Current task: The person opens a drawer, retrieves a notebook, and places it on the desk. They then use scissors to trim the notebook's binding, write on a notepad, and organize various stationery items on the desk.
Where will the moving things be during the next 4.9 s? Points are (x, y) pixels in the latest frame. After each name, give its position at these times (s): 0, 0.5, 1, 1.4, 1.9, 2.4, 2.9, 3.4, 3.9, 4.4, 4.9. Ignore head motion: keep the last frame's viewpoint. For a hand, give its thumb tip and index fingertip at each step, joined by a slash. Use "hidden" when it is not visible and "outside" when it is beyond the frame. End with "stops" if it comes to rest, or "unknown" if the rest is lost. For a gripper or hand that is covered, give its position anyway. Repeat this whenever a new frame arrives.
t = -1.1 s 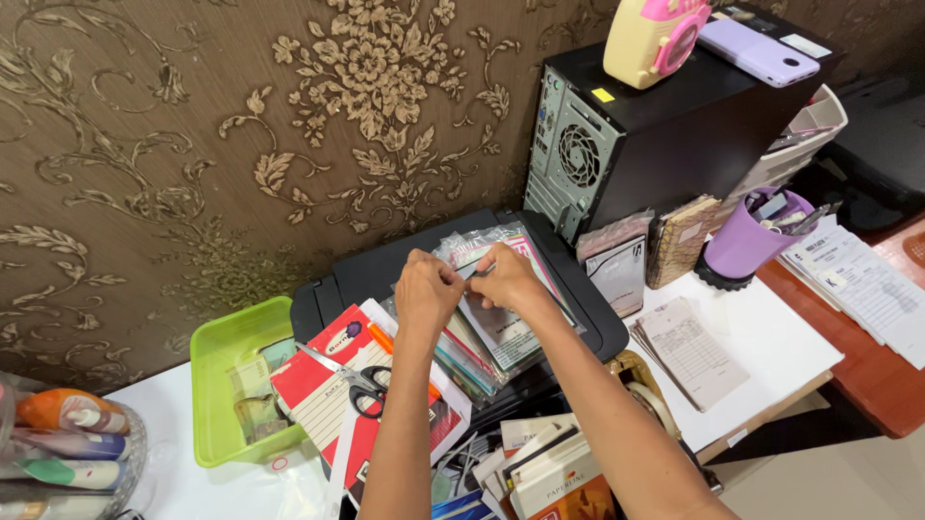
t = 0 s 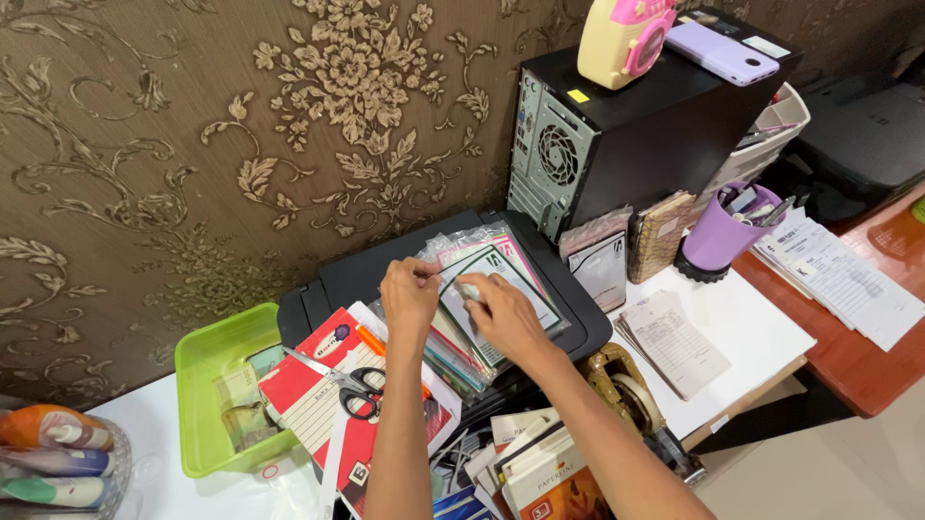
green-bordered notebook pack in plastic: (499, 293) (498, 291) (501, 293) (493, 290) (505, 289) (613, 267) (653, 251) (637, 266) (615, 273) (610, 283) (610, 283)
left hand: (437, 277)/(431, 268) (437, 275)/(428, 270) (454, 299)/(417, 274) (459, 303)/(431, 289) (474, 299)/(452, 280) (588, 281)/(569, 263) (637, 254)/(631, 256) (629, 267)/(619, 244) (637, 284)/(640, 256) (654, 326)/(634, 304) (677, 345)/(657, 327)
right hand: (468, 304)/(463, 283) (481, 313)/(454, 310) (480, 312)/(480, 307) (484, 309)/(486, 303) (556, 287)/(564, 263) (650, 275)/(665, 245) (676, 256)/(684, 242) (649, 268)/(651, 256) (623, 276)/(625, 266) (679, 283)/(670, 274) (710, 317)/(703, 300)

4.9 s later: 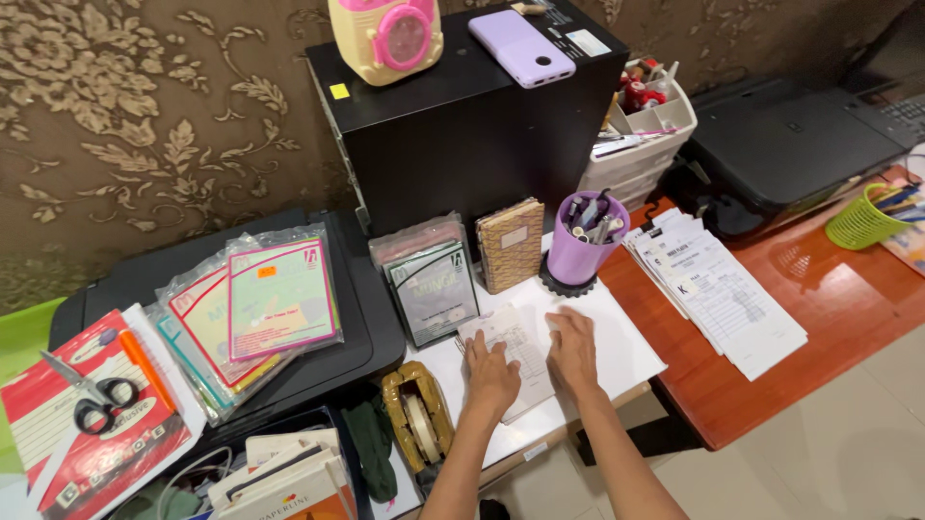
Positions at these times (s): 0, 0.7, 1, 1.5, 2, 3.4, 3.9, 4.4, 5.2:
stack of white receipt slips: (516, 358) (512, 361) (510, 362) (519, 362) (515, 353) outside outside outside outside
left hand: (515, 364)/(502, 343) (493, 361)/(462, 347) (491, 359)/(460, 351) (492, 360)/(468, 352) (488, 345)/(472, 333) outside outside (133, 462)/(116, 432) (216, 390)/(198, 362)
right hand: (557, 336)/(550, 317) (560, 338)/(562, 334) (527, 334)/(530, 334) (534, 339)/(539, 341) (530, 327)/(532, 331) outside (171, 500)/(178, 486) (309, 344)/(331, 320) (353, 331)/(355, 320)

